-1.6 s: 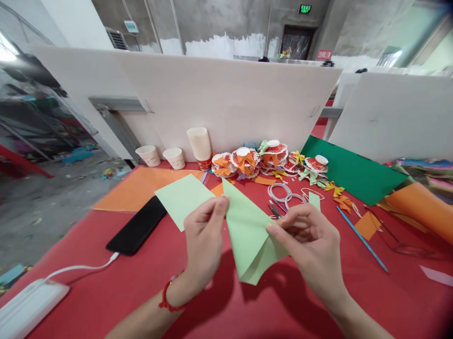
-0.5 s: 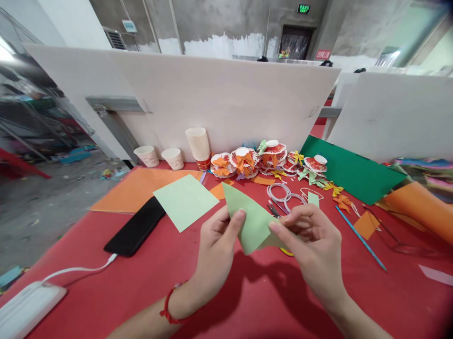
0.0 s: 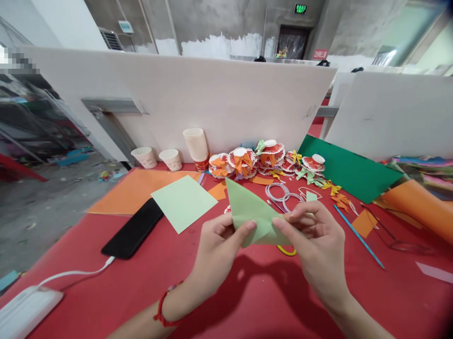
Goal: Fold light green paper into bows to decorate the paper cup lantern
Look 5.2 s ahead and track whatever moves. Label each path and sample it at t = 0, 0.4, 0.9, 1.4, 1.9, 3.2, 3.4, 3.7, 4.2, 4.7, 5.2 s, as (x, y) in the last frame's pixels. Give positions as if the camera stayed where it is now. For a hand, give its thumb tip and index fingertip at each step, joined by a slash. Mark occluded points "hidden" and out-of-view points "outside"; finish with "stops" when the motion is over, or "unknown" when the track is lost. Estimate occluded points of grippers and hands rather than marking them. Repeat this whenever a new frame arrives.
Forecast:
light green folding paper: (252, 217) (257, 221) (248, 232) (254, 260) (261, 239) (265, 230) (260, 231) (254, 242) (238, 258) (231, 251) (251, 243)
left hand: (259, 220)/(259, 227) (265, 227)/(262, 236) (235, 208)/(230, 232) (239, 209)/(245, 217) (256, 226)/(252, 242) (243, 209)/(242, 218) (238, 208)/(237, 218) (241, 211)/(238, 203) (225, 206)/(227, 211) (216, 202)/(215, 198) (231, 209)/(232, 221)
right hand: (276, 217)/(291, 220) (274, 217)/(271, 218) (261, 230)/(259, 236) (257, 234)/(261, 243) (266, 231)/(276, 243) (281, 212)/(292, 230) (279, 212)/(290, 230) (264, 228)/(276, 248) (251, 248)/(264, 272) (247, 250)/(258, 272) (269, 227)/(270, 238)

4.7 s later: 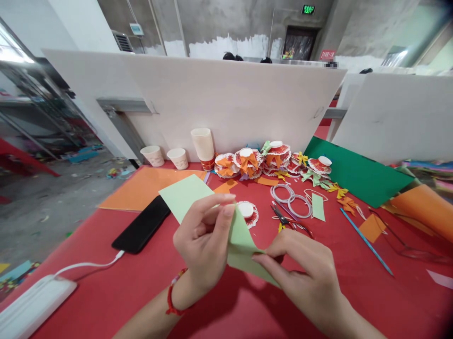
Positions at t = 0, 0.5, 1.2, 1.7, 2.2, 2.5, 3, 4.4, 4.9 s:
light green folding paper: (245, 249) (264, 242) (280, 252) (280, 260) (267, 235) (261, 240) (277, 224) (252, 228) (242, 197)
left hand: (231, 200)/(229, 196) (244, 208)/(246, 219) (245, 222)/(235, 231) (235, 202)/(242, 227) (247, 211)/(255, 224) (239, 216)/(251, 206) (258, 213)/(259, 220) (236, 216)/(240, 228) (217, 196)/(219, 202)
right hand: (259, 249)/(270, 271) (280, 227)/(282, 238) (289, 231)/(295, 240) (283, 231)/(289, 240) (281, 223)/(285, 230) (275, 227)/(278, 237) (298, 210)/(300, 217) (291, 223)/(281, 229) (319, 200)/(314, 205)

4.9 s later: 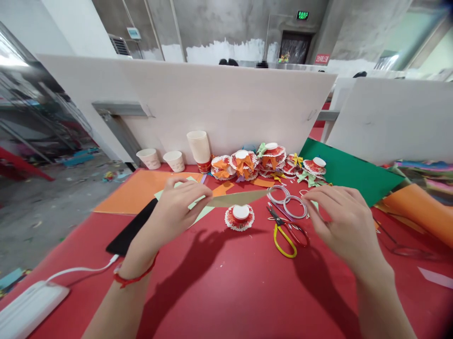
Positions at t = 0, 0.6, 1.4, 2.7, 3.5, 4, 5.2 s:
light green folding paper: (234, 199) (250, 222) (242, 191) (254, 212) (244, 200) (241, 201) (254, 222)
left hand: (209, 198)/(211, 204) (224, 210)/(226, 220) (243, 201)/(240, 211) (240, 205)/(244, 229) (236, 215)/(231, 195) (228, 203)/(227, 192) (258, 230)/(255, 231)
right hand: (307, 200)/(302, 205) (279, 218)/(272, 225) (239, 239)/(240, 243) (270, 217)/(272, 206) (268, 207)/(262, 191) (267, 206)/(265, 208) (258, 215)/(261, 224)

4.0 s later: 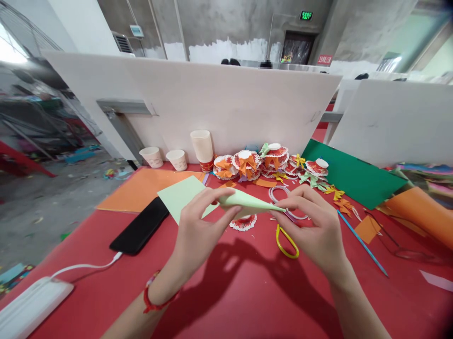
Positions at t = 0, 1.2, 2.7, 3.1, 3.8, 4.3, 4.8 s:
light green folding paper: (249, 202) (261, 222) (257, 245) (255, 249) (253, 254) (250, 265) (256, 243)
left hand: (236, 203)/(234, 192) (265, 230)/(263, 231) (255, 233)/(261, 233) (253, 231)/(262, 232) (254, 232)/(266, 235) (248, 229)/(261, 241) (257, 231)/(268, 237)
right hand: (275, 206)/(274, 209) (266, 215)/(270, 224) (268, 231)/(265, 242) (267, 231)/(264, 242) (269, 233)/(264, 242) (263, 236)/(262, 246) (269, 232)/(268, 238)

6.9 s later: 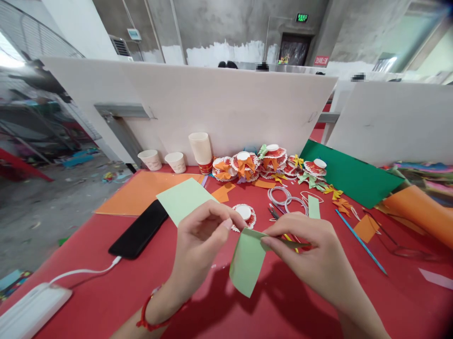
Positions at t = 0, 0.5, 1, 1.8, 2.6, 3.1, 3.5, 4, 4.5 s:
light green folding paper: (251, 257) (260, 243) (254, 253) (265, 231) (279, 215) (267, 231) (259, 233) (258, 237) (254, 239)
left hand: (232, 218)/(233, 228) (262, 238)/(262, 257) (250, 232)/(256, 247) (249, 226)/(251, 235) (246, 229)/(254, 233) (254, 229)/(257, 230) (248, 218)/(248, 230) (249, 224)/(250, 237) (249, 228)/(258, 238)
right hand: (262, 237)/(262, 247) (270, 231)/(271, 237) (264, 239)/(267, 249) (282, 216)/(286, 223) (297, 198)/(303, 204) (283, 214)/(289, 220) (273, 215)/(279, 223) (268, 219)/(265, 214) (259, 229)/(256, 234)

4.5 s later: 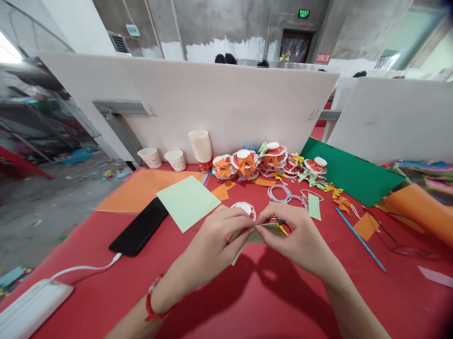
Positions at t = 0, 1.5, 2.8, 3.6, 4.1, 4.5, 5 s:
light green folding paper: (255, 235) (252, 220) (252, 225) (236, 215) (244, 213) (240, 213) (251, 230)
left hand: (249, 225)/(259, 235) (243, 209)/(244, 222) (242, 212)/(247, 220) (225, 202)/(224, 206) (249, 219)/(246, 216) (243, 218)/(234, 223) (251, 221)/(257, 227)
right hand: (260, 226)/(257, 230) (265, 212)/(260, 213) (270, 219)/(267, 214) (274, 212)/(276, 195) (263, 213)/(270, 199) (283, 199)/(279, 195) (261, 222)/(260, 230)

